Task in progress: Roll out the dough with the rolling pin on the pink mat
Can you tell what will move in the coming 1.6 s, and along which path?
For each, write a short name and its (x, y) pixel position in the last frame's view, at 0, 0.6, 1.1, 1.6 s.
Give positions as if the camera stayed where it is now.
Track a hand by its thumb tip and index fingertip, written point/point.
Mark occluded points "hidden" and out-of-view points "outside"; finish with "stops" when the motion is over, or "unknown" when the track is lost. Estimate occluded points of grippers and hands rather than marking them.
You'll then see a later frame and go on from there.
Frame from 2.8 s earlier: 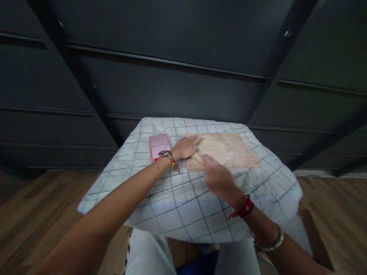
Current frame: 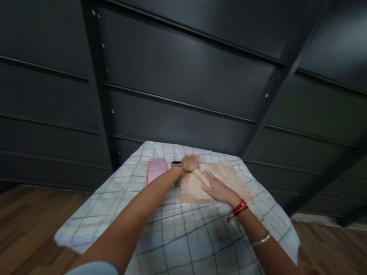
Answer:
wooden rolling pin: (201, 176) (195, 178) (191, 179) (189, 179)
left hand: (197, 166)/(201, 155) (194, 167)/(198, 159) (191, 168)/(195, 166) (188, 168)/(191, 165)
right hand: (203, 187)/(200, 173) (198, 196)/(193, 183) (190, 199)/(190, 182) (194, 196)/(184, 184)

